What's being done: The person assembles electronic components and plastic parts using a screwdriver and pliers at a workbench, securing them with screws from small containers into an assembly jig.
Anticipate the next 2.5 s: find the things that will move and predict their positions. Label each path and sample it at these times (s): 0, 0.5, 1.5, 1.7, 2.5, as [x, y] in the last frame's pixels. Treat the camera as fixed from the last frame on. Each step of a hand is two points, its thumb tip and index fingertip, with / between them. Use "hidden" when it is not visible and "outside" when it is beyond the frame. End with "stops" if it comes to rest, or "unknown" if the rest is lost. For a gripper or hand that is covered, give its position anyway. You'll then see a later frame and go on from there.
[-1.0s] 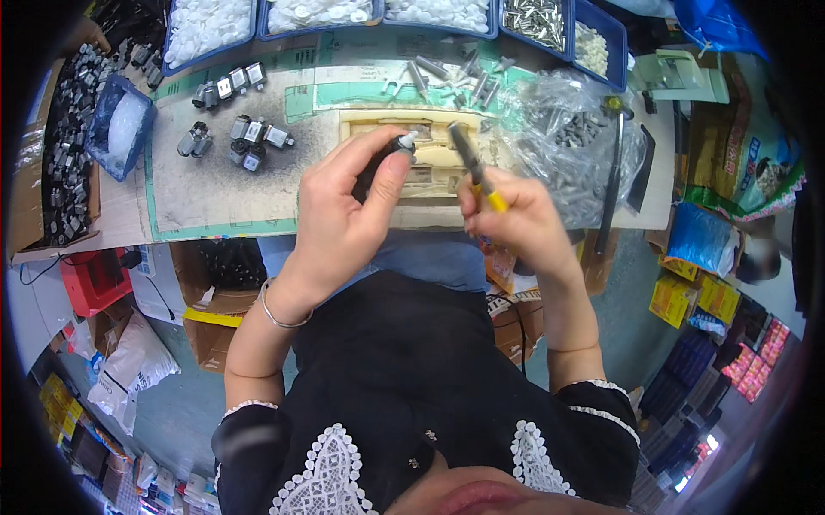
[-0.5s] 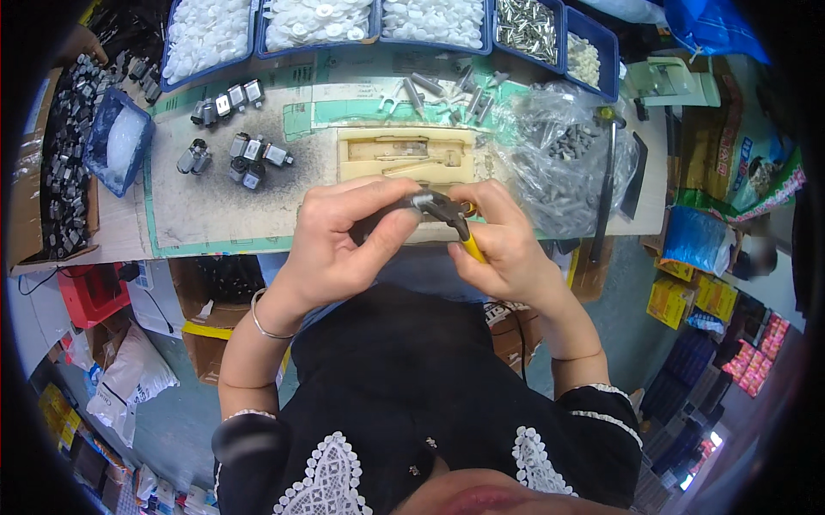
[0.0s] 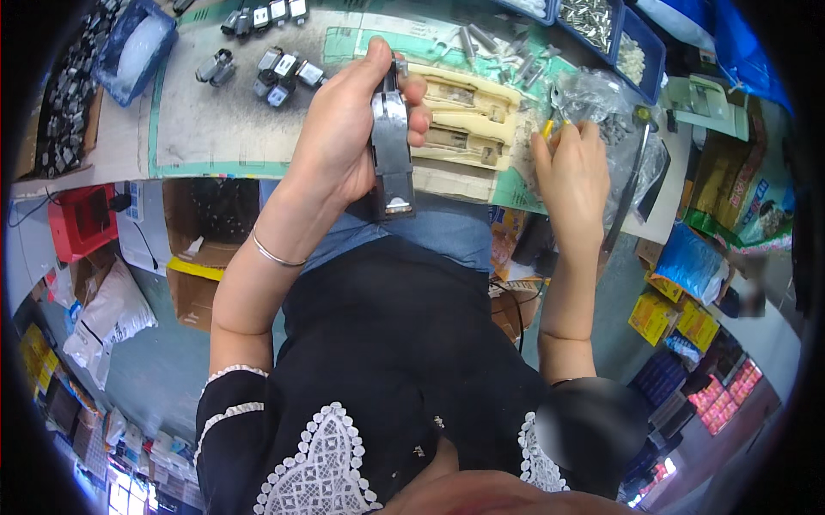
long black plastic assembly with metal tip: [392, 142] [359, 158] hidden hidden hidden
left hand: [373, 41]/[402, 66] [300, 70]/[334, 69] [236, 214]/[229, 202] [242, 213]/[234, 197] [313, 241]/[306, 221]
right hand: [541, 139]/[563, 144] [386, 228]/[387, 179] outside unknown

